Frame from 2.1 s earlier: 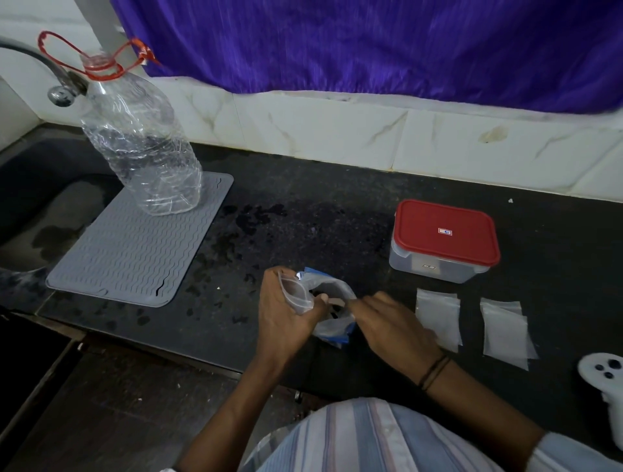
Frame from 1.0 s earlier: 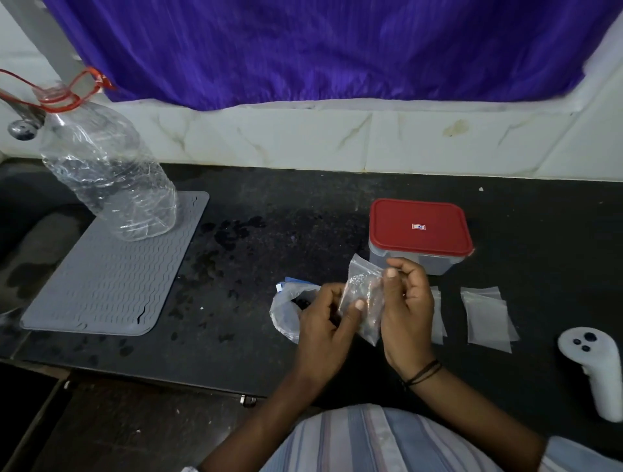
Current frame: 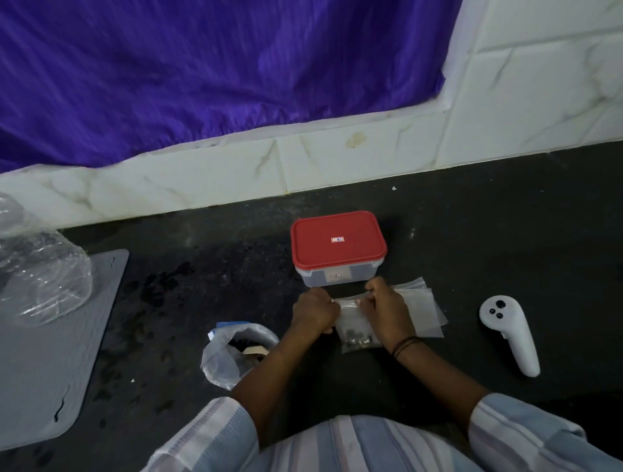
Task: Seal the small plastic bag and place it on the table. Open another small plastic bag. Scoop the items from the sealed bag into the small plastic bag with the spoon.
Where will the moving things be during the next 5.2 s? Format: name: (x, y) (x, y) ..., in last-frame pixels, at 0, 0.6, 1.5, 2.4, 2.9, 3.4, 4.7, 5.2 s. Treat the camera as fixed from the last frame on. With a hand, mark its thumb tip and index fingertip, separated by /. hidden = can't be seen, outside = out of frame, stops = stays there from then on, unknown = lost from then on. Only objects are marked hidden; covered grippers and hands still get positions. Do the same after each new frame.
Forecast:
small clear zip bag: (355, 324) (374, 320) (317, 332) stops
small clear zip bag: (422, 311) (410, 309) (410, 299) (318, 297) (280, 306) (272, 324) (193, 342) (200, 355)
left hand: (333, 304)/(333, 308) (358, 300)/(353, 301) (394, 323)/(390, 316) (317, 307)/(323, 305) (281, 313)/(291, 318) (263, 326)/(269, 336) (207, 336)/(191, 336) (227, 352)/(221, 347)
right hand: (362, 300)/(366, 294) (419, 306)/(430, 297) (422, 290)/(424, 280) (319, 302)/(324, 303) (291, 318)/(292, 319) (277, 322)/(281, 330) (256, 323)/(254, 308) (273, 349)/(274, 347)

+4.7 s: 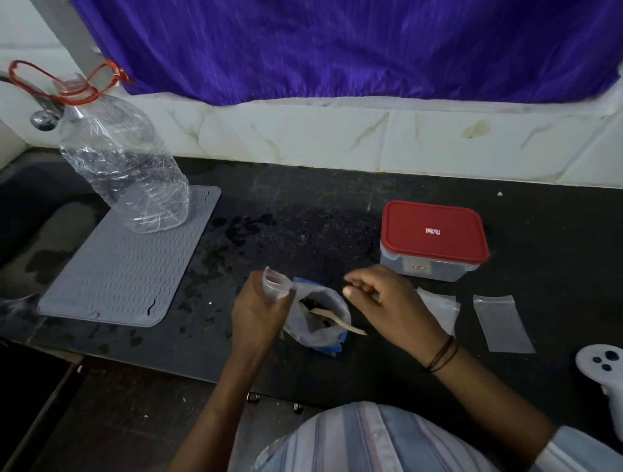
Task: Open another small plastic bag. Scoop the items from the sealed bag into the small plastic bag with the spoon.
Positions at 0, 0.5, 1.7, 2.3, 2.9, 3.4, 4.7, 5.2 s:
wooden spoon: (336, 319) (336, 310) (340, 306) (359, 296) (322, 304) (332, 311) stops
small clear zip bag: (276, 287) (275, 300) (288, 292) (284, 289) (315, 300) (259, 298) (272, 283) (275, 299)
left hand: (292, 286)/(278, 282) (301, 307)/(294, 300) (309, 307)/(299, 294) (301, 293)/(280, 285) (327, 309)/(309, 297) (285, 294)/(280, 298) (295, 274)/(304, 286) (298, 299)/(293, 304)
right hand: (346, 289)/(344, 274) (348, 318)/(349, 317) (360, 309)/(350, 310) (392, 296)/(381, 298) (348, 314)/(333, 304) (348, 313)/(348, 315) (345, 311)/(340, 308) (353, 312)/(342, 313)

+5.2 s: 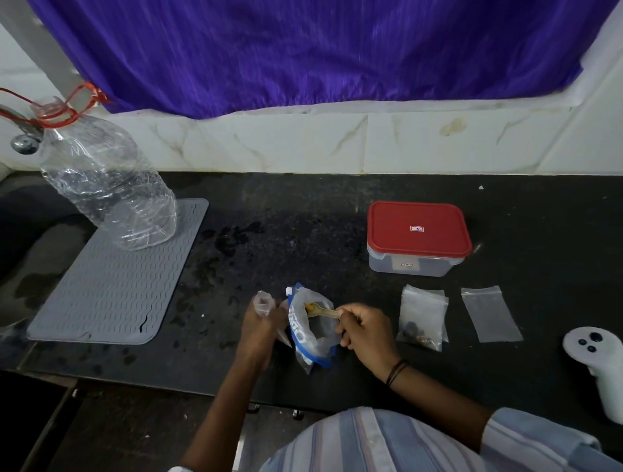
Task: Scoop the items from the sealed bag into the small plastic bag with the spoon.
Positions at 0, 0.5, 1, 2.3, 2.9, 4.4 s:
wooden spoon: (326, 312) (323, 317) (329, 312) (315, 321) (319, 327) (320, 295)
large plastic bag with blue zipper: (312, 326) (304, 319) (286, 328) (286, 328) (299, 321) (270, 326)
small clear zip bag: (266, 307) (254, 295) (225, 289) (233, 314) (264, 321) (261, 304)
left hand: (289, 305)/(284, 310) (270, 296)/(269, 294) (250, 286)/(232, 286) (250, 307)/(251, 314) (283, 317)/(284, 324) (279, 306)/(257, 298)
right hand: (344, 313)/(334, 315) (340, 319)/(332, 323) (354, 313)/(344, 316) (326, 323)/(332, 332) (327, 331)/(323, 338) (352, 292)/(337, 298)

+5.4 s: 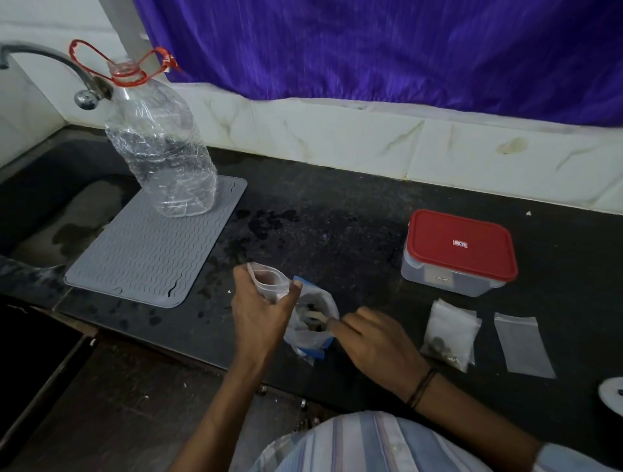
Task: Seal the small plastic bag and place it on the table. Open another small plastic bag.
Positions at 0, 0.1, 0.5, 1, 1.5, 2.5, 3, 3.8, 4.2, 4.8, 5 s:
wooden spoon: (320, 317) (314, 321) (325, 321) (341, 320) stops
small clear zip bag: (270, 283) (280, 285) (353, 292) (424, 326) (452, 329) (469, 342) (457, 329) stops
small clear zip bag: (524, 346) (524, 346) (524, 346) (524, 346) (524, 346) (517, 327) (509, 327) (421, 295) (381, 292) (368, 277) (363, 287)
left hand: (299, 280)/(267, 277) (310, 282)/(275, 279) (383, 301)/(352, 287) (420, 308)/(423, 315) (441, 298)/(440, 311) (473, 316)/(469, 317) (479, 343)/(476, 316) (418, 299)/(414, 308) (360, 298)/(365, 307) (361, 288)/(357, 274) (385, 326)/(362, 252)
right hand: (343, 328)/(330, 322) (334, 335)/(320, 318) (365, 305)/(365, 297) (446, 310)/(438, 294) (475, 309)/(476, 304) (507, 334)/(519, 331) (504, 344)/(504, 344) (427, 302)/(416, 311) (386, 296)/(390, 303) (365, 286)/(364, 286) (362, 293)/(347, 286)

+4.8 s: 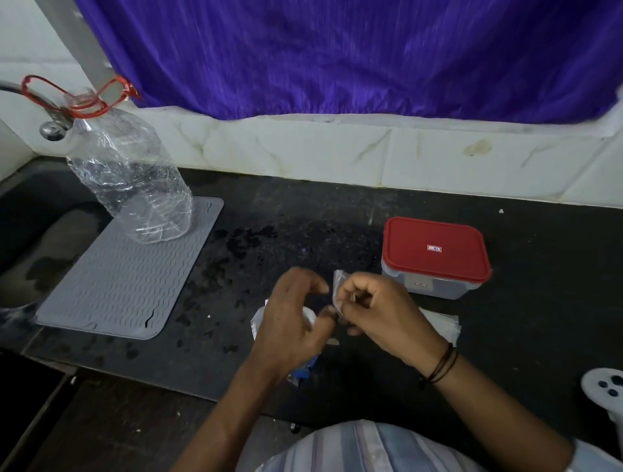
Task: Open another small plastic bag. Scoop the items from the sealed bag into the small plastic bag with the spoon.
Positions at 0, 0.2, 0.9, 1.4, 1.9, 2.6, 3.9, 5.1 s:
wooden spoon: (332, 342) (332, 342) (332, 342) (332, 342) (307, 337) (300, 348) (303, 331) (314, 337)
large plastic bag with blue zipper: (282, 336) (282, 336) (282, 336) (282, 336) (289, 338) (299, 329) (286, 318) (301, 320)
small clear zip bag: (340, 294) (335, 305) (320, 328) (250, 297) (238, 314) (250, 287) (260, 328) (269, 327)
left hand: (332, 307)/(328, 291) (360, 342)/(332, 269) (340, 333)/(333, 308) (266, 295)/(253, 291) (253, 318)/(257, 326) (273, 292)/(271, 289) (274, 313)/(266, 316) (284, 331)/(280, 315)
right hand: (338, 303)/(336, 304) (335, 311)/(319, 305) (321, 332)/(331, 353) (322, 310)/(310, 300) (323, 340)/(309, 329) (326, 358)/(307, 354) (314, 332)/(312, 330) (336, 338)/(325, 340)

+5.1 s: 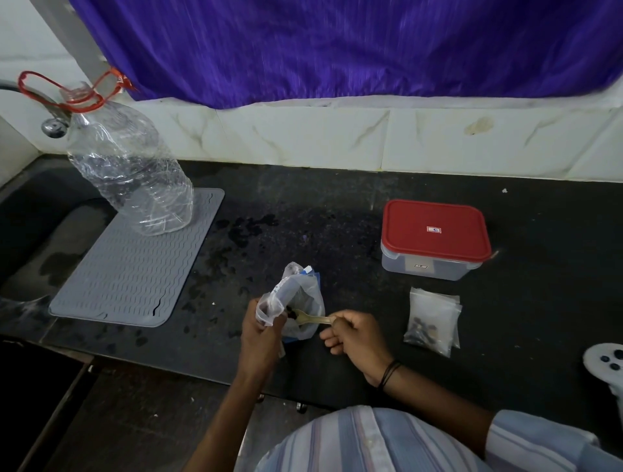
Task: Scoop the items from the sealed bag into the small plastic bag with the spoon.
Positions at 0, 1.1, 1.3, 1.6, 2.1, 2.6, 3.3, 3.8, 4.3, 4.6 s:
wooden spoon: (315, 319) (306, 305) (284, 314) (278, 308) (298, 295) (303, 307) (313, 306) (297, 287) (264, 310) (279, 284)
large plastic bag with blue zipper: (299, 302) (269, 288) (269, 288) (269, 288) (269, 288) (282, 298) (253, 298) stops
small clear zip bag: (270, 310) (280, 310) (281, 309) (272, 307) (231, 302) (251, 305) (244, 304) (256, 302) (264, 305) (221, 303)
left hand: (285, 314)/(281, 299) (299, 311)/(280, 304) (296, 315)/(280, 303) (292, 312)/(271, 301) (250, 293)/(236, 296) (271, 294)/(260, 299) (262, 303)/(255, 298) (268, 303)/(252, 296) (278, 308)/(264, 300) (237, 302)/(224, 298)
right hand: (336, 320)/(325, 323) (333, 297)/(320, 300) (307, 326)/(293, 317) (310, 313)/(295, 304) (309, 292)/(306, 293) (321, 299)/(319, 311) (339, 304)/(330, 306) (336, 283)/(321, 284) (291, 313)/(278, 305) (305, 276)/(297, 274)

